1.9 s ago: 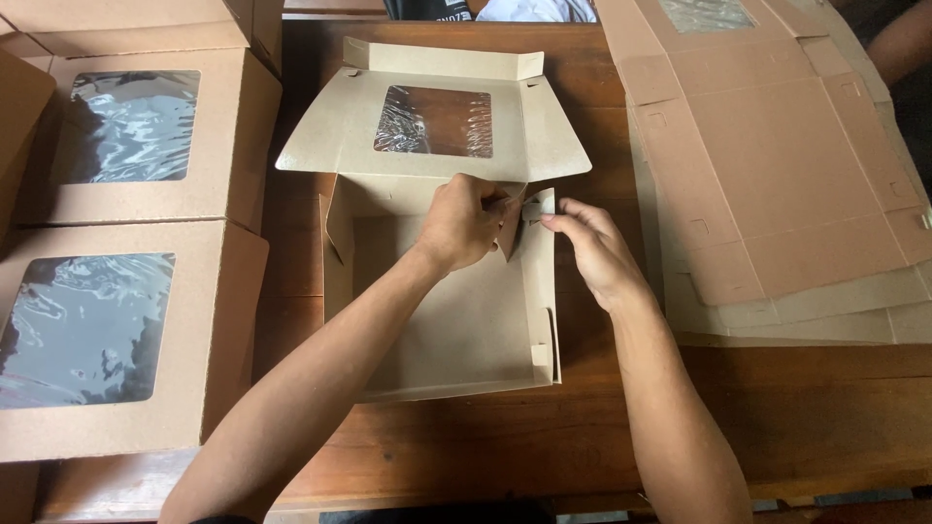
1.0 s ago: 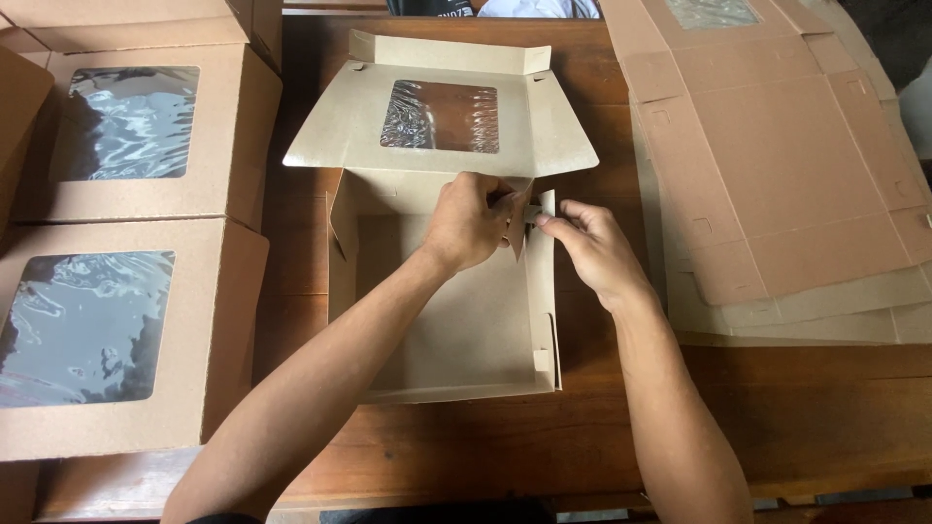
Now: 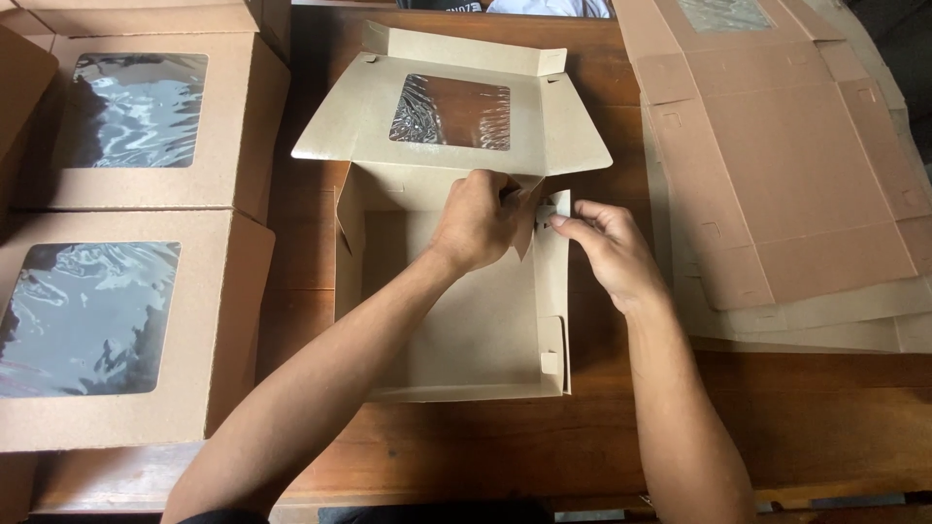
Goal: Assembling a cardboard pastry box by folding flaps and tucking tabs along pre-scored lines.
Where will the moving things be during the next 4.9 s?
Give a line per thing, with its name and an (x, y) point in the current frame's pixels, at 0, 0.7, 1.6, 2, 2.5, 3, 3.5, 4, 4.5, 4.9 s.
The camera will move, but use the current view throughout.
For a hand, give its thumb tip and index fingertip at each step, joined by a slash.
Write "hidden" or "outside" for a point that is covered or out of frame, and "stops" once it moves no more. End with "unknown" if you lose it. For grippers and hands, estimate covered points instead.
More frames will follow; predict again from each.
kraft cardboard pastry box with window: (450, 213) (450, 214) (448, 211) (450, 214) (452, 213) (479, 215) (489, 209) (495, 212) (487, 204) (488, 203)
left hand: (511, 195)/(516, 198) (515, 199)/(519, 204) (534, 222)/(541, 208) (542, 226)/(549, 199) (535, 245)/(542, 227) (421, 152)/(394, 161) (399, 197)/(381, 198) (420, 221)/(402, 210) (419, 219)/(401, 199) (387, 206)/(393, 204)
right hand: (552, 220)/(549, 230) (542, 222)/(541, 229) (559, 210)/(551, 221) (559, 209)/(557, 233) (552, 227)/(553, 209) (573, 220)/(576, 200) (585, 214)/(590, 188) (478, 242)/(483, 215) (391, 197)/(396, 199) (417, 198)/(407, 192)

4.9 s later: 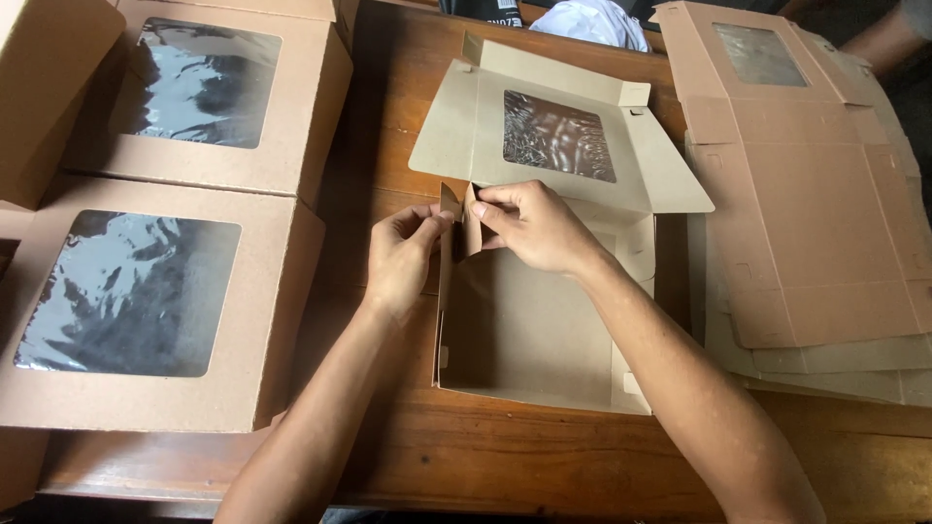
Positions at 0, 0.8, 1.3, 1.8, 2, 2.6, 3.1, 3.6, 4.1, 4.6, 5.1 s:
left hand: (452, 213)/(455, 212) (450, 220)/(452, 221) (458, 219)/(451, 224) (461, 222)/(457, 228) (456, 220)/(452, 224) (453, 221)/(449, 227) (462, 222)/(456, 228) (453, 219)/(452, 229) (450, 215)/(455, 218) (456, 212)/(464, 244) (448, 232)/(439, 236)
right hand: (481, 209)/(467, 202) (485, 215)/(467, 210) (470, 215)/(457, 213) (464, 218)/(455, 212) (466, 219)/(456, 213) (458, 221)/(455, 215) (454, 219)/(456, 211) (452, 217)/(449, 212) (460, 220)/(461, 202) (461, 228)/(446, 217) (608, 207)/(589, 208)

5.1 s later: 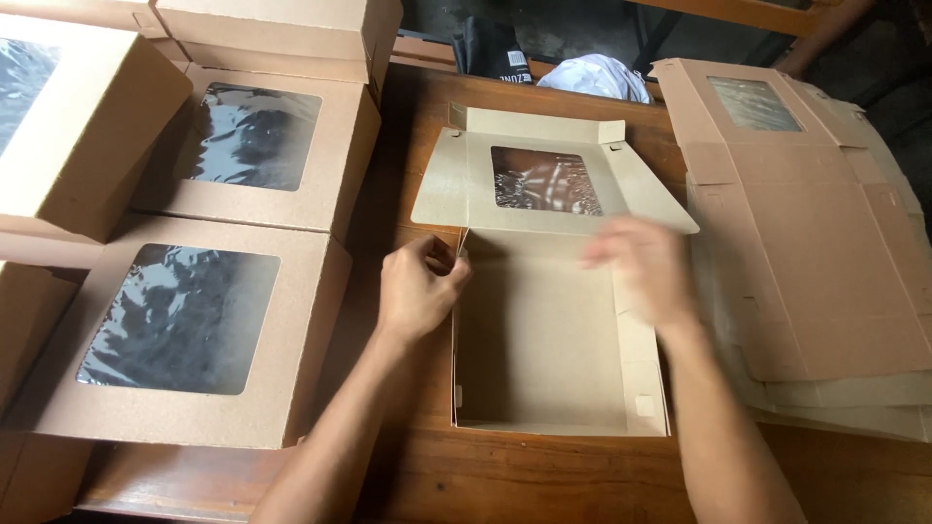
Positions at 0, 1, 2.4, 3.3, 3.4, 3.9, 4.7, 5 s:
kraft cardboard pastry box with window: (553, 263) (532, 291) (561, 255) (552, 240) (550, 241) (549, 256) (535, 249) (537, 233)
left hand: (464, 263)/(455, 266) (451, 292)/(442, 222) (466, 255)/(438, 227) (421, 214)/(422, 219) (416, 215)/(417, 220) (432, 237)/(434, 216) (466, 263)/(451, 212) (459, 261)/(440, 263)
right hand: (612, 239)/(595, 241) (661, 255)/(663, 222) (686, 276)/(721, 264) (689, 277)/(771, 231) (694, 275)/(780, 229) (641, 297)/(670, 237) (619, 299)/(647, 274) (622, 274)/(649, 261)

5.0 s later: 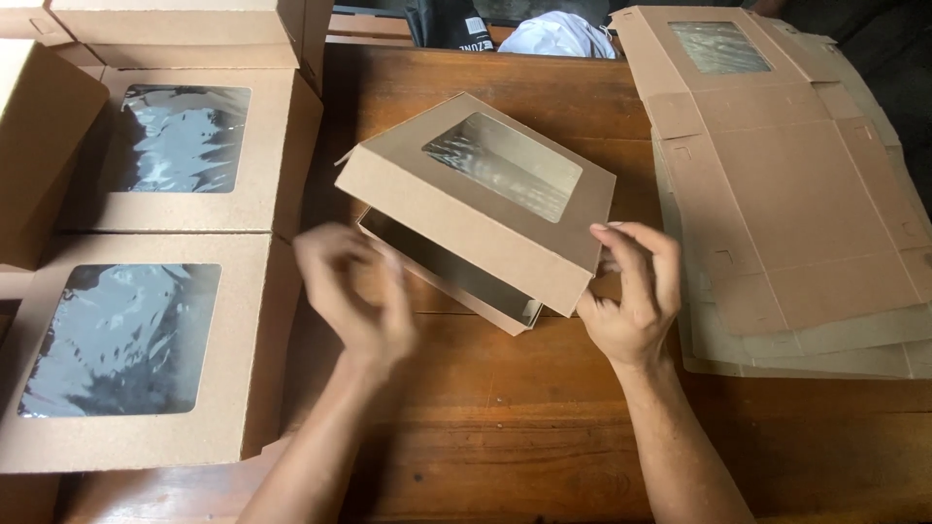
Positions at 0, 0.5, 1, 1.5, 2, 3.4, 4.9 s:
kraft cardboard pastry box with window: (481, 213) (467, 194) (466, 181) (464, 182) (468, 184) stops
left hand: (392, 252)/(374, 257) (514, 304)/(496, 274) (504, 300)/(460, 242) (490, 293)/(462, 271) (496, 295)/(462, 281) (501, 299)/(466, 286) (510, 302)/(504, 301)
right hand: (574, 246)/(597, 230) (538, 264)/(554, 238) (533, 276)/(527, 262) (525, 290)/(514, 274) (527, 296)/(518, 279) (520, 289)/(520, 286) (528, 289)/(523, 284)

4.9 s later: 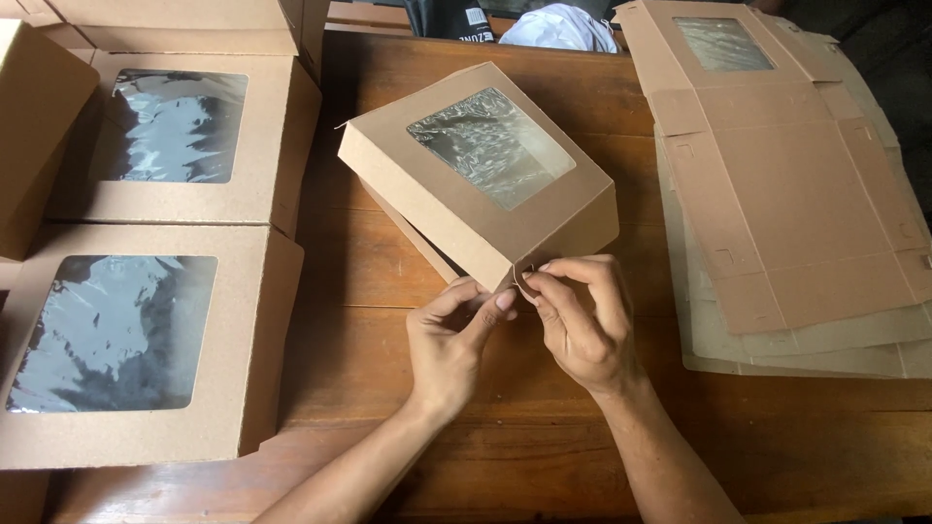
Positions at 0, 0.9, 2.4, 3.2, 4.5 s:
kraft cardboard pastry box with window: (478, 179) (479, 178) (476, 177) (468, 191) (596, 221)
left hand: (512, 298)/(507, 297) (499, 296)/(506, 282) (511, 311)/(497, 291) (488, 301)/(485, 319) (407, 231)/(417, 203)
right hand: (533, 286)/(527, 281) (532, 282)/(528, 279) (521, 305)/(516, 279) (504, 289)/(529, 240) (727, 236)/(738, 184)

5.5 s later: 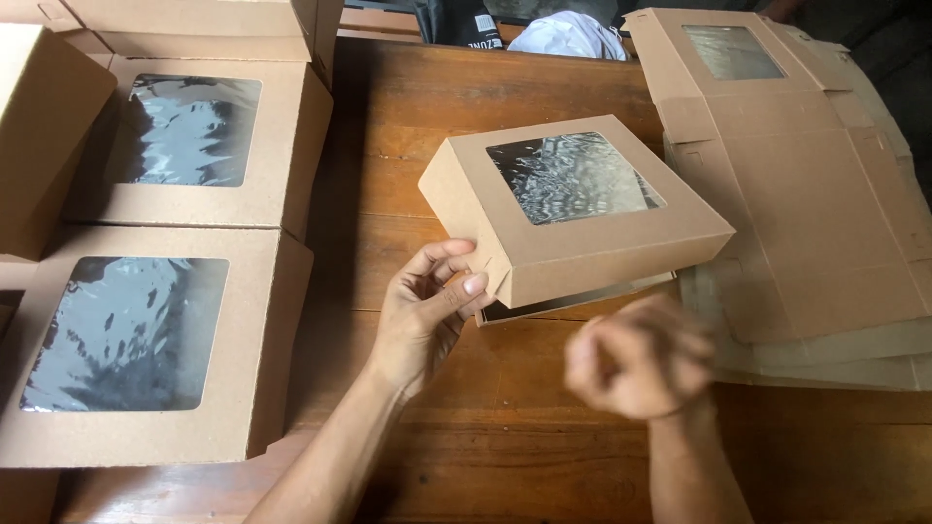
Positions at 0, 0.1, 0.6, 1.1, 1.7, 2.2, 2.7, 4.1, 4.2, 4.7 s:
kraft cardboard pastry box with window: (568, 215) (568, 215) (574, 212) (582, 202) (584, 204) (587, 204) (579, 213) (574, 207) (575, 209) (588, 217)
left hand: (478, 281)/(470, 248) (482, 286)/(472, 253) (504, 293)/(499, 259) (490, 278)/(508, 252) (501, 280)/(515, 269) (502, 284)/(517, 276) (501, 287)/(514, 276) (496, 282)/(506, 282) (496, 282)/(494, 279) (494, 289)/(503, 284)
right hand: (581, 332)/(584, 333) (521, 364)/(535, 356) (544, 290)/(537, 300) (530, 301)/(542, 267) (530, 297)/(532, 279) (519, 313)/(520, 290) (532, 336)/(532, 294) (511, 317)/(510, 291) (512, 325)/(512, 330) (527, 307)/(527, 298)

